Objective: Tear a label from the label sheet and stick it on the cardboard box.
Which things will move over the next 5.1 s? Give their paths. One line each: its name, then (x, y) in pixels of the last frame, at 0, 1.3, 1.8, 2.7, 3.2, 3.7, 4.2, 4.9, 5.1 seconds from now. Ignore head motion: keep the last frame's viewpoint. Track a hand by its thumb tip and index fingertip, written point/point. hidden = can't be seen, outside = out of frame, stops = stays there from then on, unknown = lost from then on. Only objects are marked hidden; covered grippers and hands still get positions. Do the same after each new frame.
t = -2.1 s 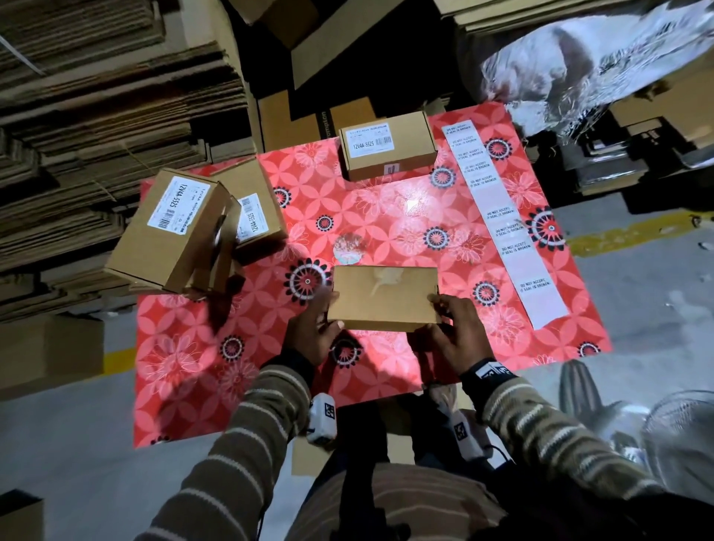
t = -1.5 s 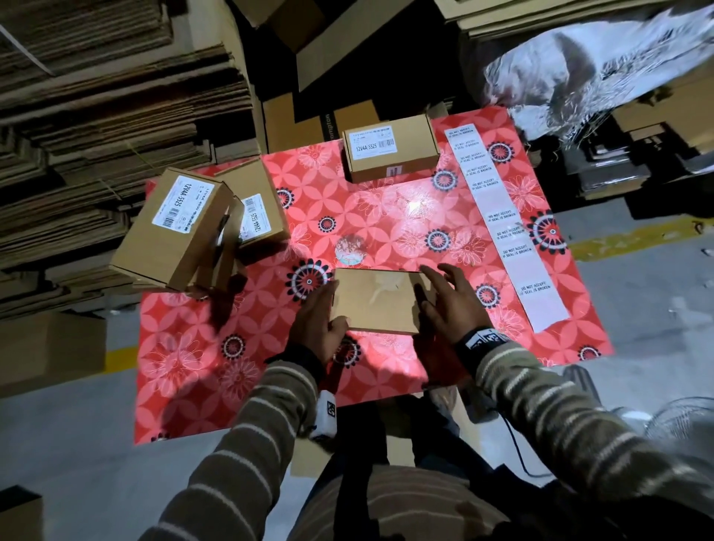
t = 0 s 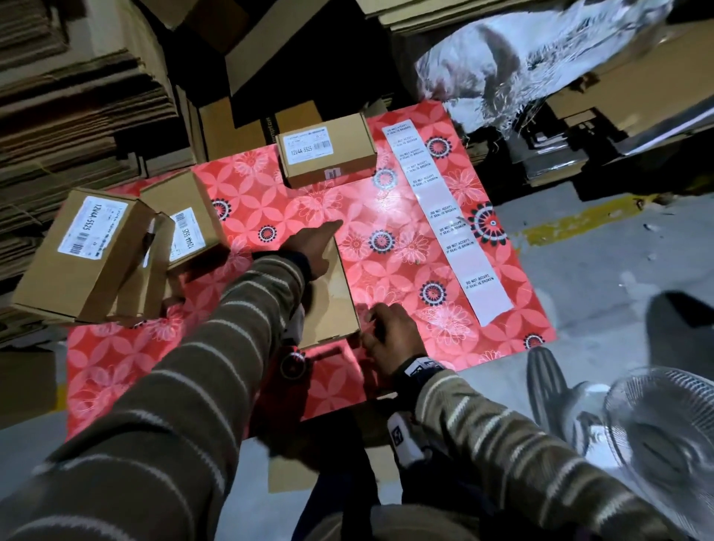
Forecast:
small white seal label: (452, 226) (453, 225) (457, 223) (391, 232) (344, 279) (343, 280) (339, 281) stops
left hand: (323, 262)/(339, 220) (448, 277)/(456, 253) (448, 282)/(456, 250) (348, 268)/(339, 249) (322, 301)/(317, 263) (319, 306)/(329, 277) (326, 299)/(324, 270) (316, 312)/(328, 283) (320, 310)/(322, 269)
right hand: (369, 335)/(371, 320) (464, 226)/(467, 223) (469, 221)/(472, 221) (406, 235)/(412, 232) (359, 280)/(364, 276) (354, 283)/(358, 282) (354, 284)/(355, 279) (336, 278)/(346, 292) (333, 276)/(345, 291)

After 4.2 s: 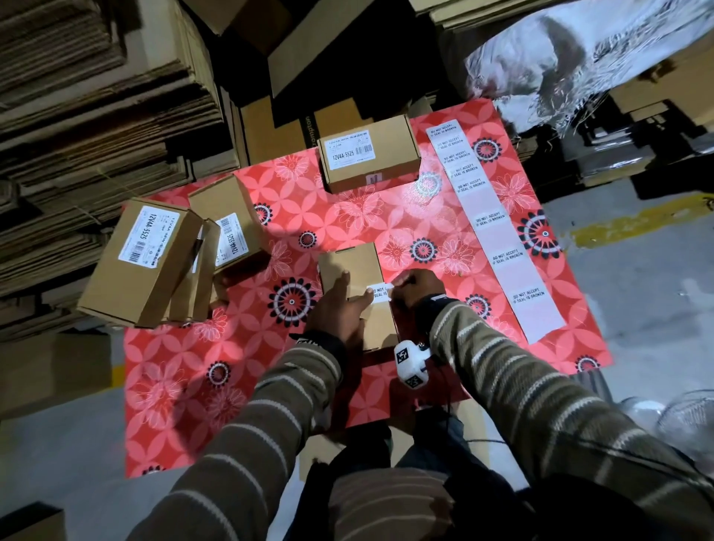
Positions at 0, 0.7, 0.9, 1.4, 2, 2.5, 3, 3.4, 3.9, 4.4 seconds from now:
small brown cardboard box: (358, 300) (357, 299) (356, 299) (354, 298) (356, 297) (357, 298) (358, 298) (360, 301) (357, 298) (364, 265)
small white seal label: (380, 292) (374, 293) (375, 293) (376, 291) (373, 294) (377, 294) (378, 294) (377, 294) (368, 282) (365, 268)
left hand: (367, 310)/(365, 280) (356, 323)/(369, 293) (359, 321)/(363, 279) (357, 322)/(362, 282) (355, 327)/(364, 291) (357, 328)/(364, 283) (356, 326)/(363, 284) (368, 269)/(371, 241) (354, 265)/(354, 228) (320, 265)/(306, 265)
right hand: (395, 295)/(396, 290) (377, 289)/(387, 304) (374, 287)/(386, 302) (368, 296)/(383, 301) (378, 287)/(383, 289) (380, 295)/(382, 305) (384, 301)/(384, 309) (399, 323)/(401, 308) (401, 318)/(394, 307) (419, 271)/(420, 259)

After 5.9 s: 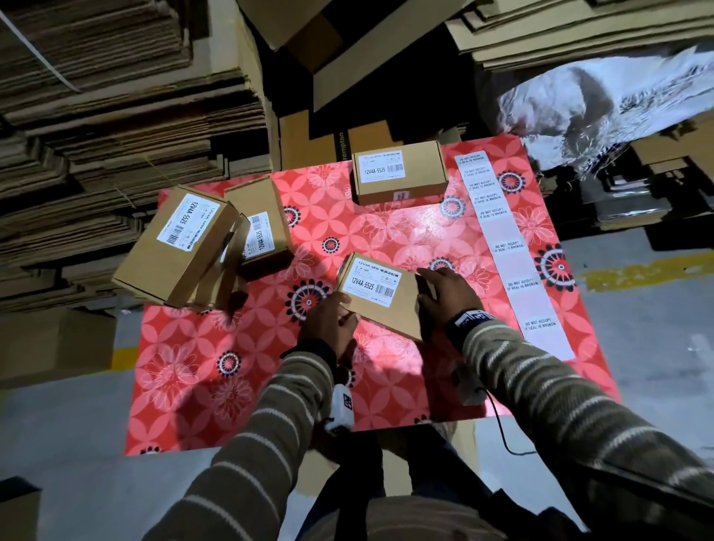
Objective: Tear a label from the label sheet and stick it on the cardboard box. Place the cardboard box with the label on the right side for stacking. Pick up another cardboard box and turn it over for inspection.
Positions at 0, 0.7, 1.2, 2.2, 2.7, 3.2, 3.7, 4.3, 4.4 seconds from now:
small brown cardboard box: (382, 296) (385, 263) (399, 168) (402, 153) stops
small brown cardboard box: (176, 245) (176, 245) (176, 245) (176, 245) (173, 243) (190, 245) (203, 238) (267, 231) (301, 241)
left hand: (355, 317)/(350, 305) (356, 274)/(341, 231) (372, 183)/(352, 148) (352, 206)/(335, 177) (173, 276)/(154, 249) (124, 287)/(100, 263) (149, 248)/(141, 231) (230, 255)/(212, 220) (272, 265)/(247, 224)
right hand: (423, 297)/(420, 272) (428, 264)/(433, 234) (441, 160)/(439, 137) (381, 170)/(378, 148) (238, 241)/(230, 217) (208, 221)/(209, 197) (183, 257)/(203, 243) (263, 246)/(266, 230) (302, 253)/(304, 222)

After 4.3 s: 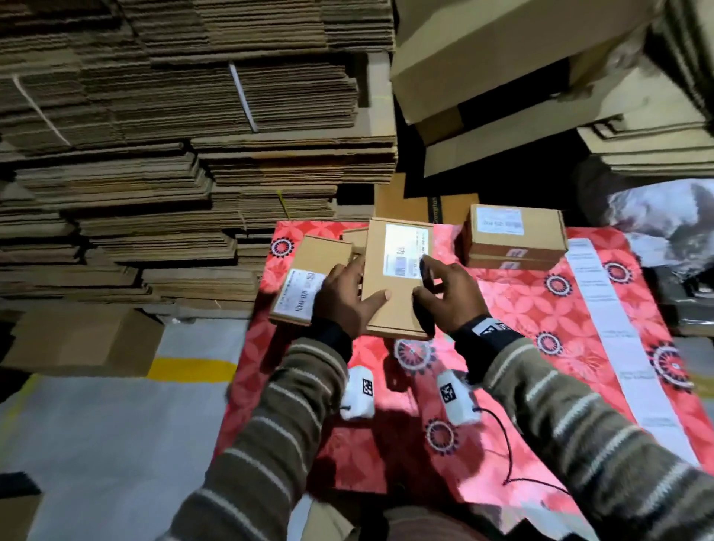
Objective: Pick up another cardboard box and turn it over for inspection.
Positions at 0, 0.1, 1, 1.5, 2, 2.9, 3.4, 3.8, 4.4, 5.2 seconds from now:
small brown cardboard box: (398, 277) (427, 292) (486, 378) (484, 376) (489, 372) (491, 364) (488, 364) (504, 342) (515, 368) (497, 380)
left hand: (389, 295)/(372, 260) (423, 311)/(400, 268) (483, 415)/(464, 371) (490, 439)/(479, 435) (465, 405)/(458, 375) (468, 391)/(451, 344) (466, 370)/(444, 345) (482, 347)/(463, 313) (481, 363)/(464, 357) (463, 375)/(452, 344)
right hand: (418, 292)/(419, 278) (450, 305)/(451, 276) (525, 390)/(517, 362) (505, 366)/(498, 339) (536, 382)/(538, 356) (551, 400)/(550, 370) (543, 362)/(545, 356) (567, 355)/(568, 324) (572, 383)/(579, 358) (551, 432)/(560, 432)

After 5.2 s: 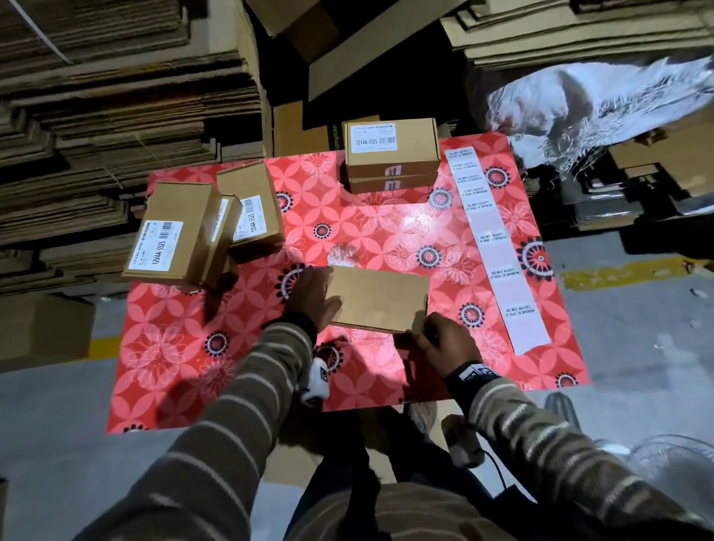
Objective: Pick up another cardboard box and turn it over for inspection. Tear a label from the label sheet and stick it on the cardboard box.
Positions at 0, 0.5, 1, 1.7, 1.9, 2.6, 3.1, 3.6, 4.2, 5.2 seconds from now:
small white seal label: (520, 310) (520, 310) (520, 310) (520, 310) (520, 310) (521, 309) (522, 310) (525, 315) (531, 311) (407, 288)
left hand: (340, 300)/(330, 272) (352, 325)/(343, 299) (364, 328)/(349, 297) (434, 321)/(433, 301) (480, 329)/(484, 309) (486, 325)/(498, 298) (487, 326)/(499, 297) (488, 327)/(500, 297) (495, 318)/(501, 286) (377, 318)/(372, 281)
right hand: (415, 335)/(425, 334) (410, 294)/(407, 294) (407, 312)/(407, 299) (514, 321)/(510, 315) (551, 329)/(554, 317) (538, 316)/(535, 301) (538, 310)/(543, 308) (542, 313)/(545, 315) (545, 311)/(550, 312) (419, 289)/(424, 289)

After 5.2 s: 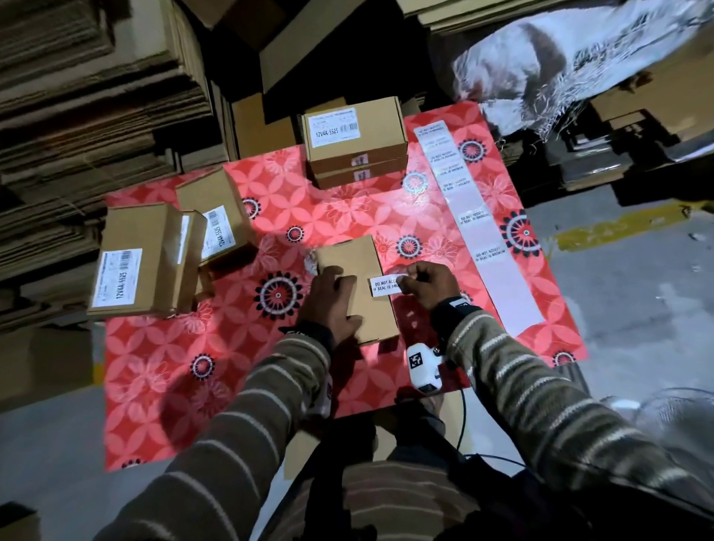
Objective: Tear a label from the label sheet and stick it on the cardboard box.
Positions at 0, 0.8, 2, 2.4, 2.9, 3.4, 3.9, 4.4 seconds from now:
left hand: (360, 320)/(350, 282) (360, 319)/(366, 275) (363, 318)/(367, 284) (363, 309)/(366, 288) (359, 320)/(367, 287) (360, 321)/(359, 289) (359, 322)/(341, 282) (358, 323)/(341, 278)
right hand: (400, 284)/(404, 284) (390, 282)/(394, 284) (394, 287)/(393, 283) (395, 291)/(388, 297) (379, 288)/(386, 304) (372, 281)/(386, 292) (366, 281)/(386, 290) (375, 277)/(394, 295)

